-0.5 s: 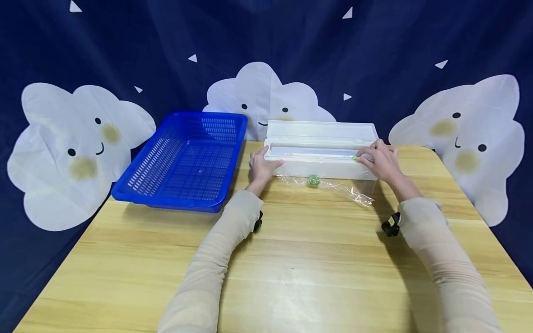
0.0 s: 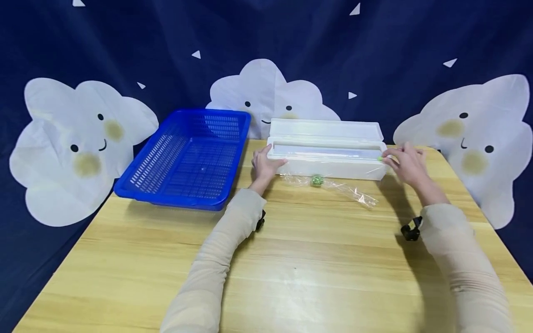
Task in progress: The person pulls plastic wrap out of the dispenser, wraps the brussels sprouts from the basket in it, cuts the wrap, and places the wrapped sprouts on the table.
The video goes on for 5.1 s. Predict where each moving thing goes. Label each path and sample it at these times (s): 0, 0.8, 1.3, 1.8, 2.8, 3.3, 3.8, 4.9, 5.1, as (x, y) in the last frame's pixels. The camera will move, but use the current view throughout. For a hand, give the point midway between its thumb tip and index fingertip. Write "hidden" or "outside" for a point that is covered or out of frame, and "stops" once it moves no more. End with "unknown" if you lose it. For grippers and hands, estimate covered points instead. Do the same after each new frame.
clear plastic wrap sheet: (331, 184) (333, 181) (333, 183) (332, 188) (334, 190) (335, 192) (338, 193) (334, 195) (336, 197)
left hand: (277, 151) (286, 155) (286, 160) (285, 167) (294, 179) (304, 180) (297, 181) (313, 188) (315, 189)
right hand: (382, 157) (380, 173) (377, 170) (381, 180) (369, 201) (360, 203) (370, 189) (321, 186) (321, 189)

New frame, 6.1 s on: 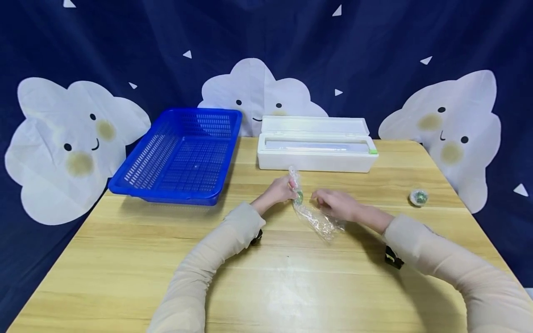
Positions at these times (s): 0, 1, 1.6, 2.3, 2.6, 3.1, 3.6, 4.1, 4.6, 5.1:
clear plastic wrap sheet: (311, 213) (298, 182) (299, 182) (299, 186) (301, 185) (302, 187) (301, 183) (300, 186) (297, 194) (295, 193)
left hand: (294, 194) (293, 192) (293, 178) (300, 199) (301, 198) (299, 198) (300, 198) (293, 189) (293, 187) (294, 192)
right hand: (314, 204) (299, 186) (303, 187) (301, 184) (299, 183) (302, 178) (303, 182) (300, 185) (300, 191) (297, 195)

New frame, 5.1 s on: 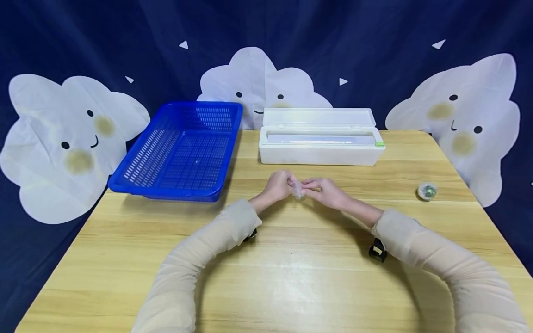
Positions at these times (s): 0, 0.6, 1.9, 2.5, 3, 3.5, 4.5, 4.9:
left hand: (296, 188) (302, 189) (299, 196) (293, 192) (294, 192) (295, 190) (286, 195) (286, 196)

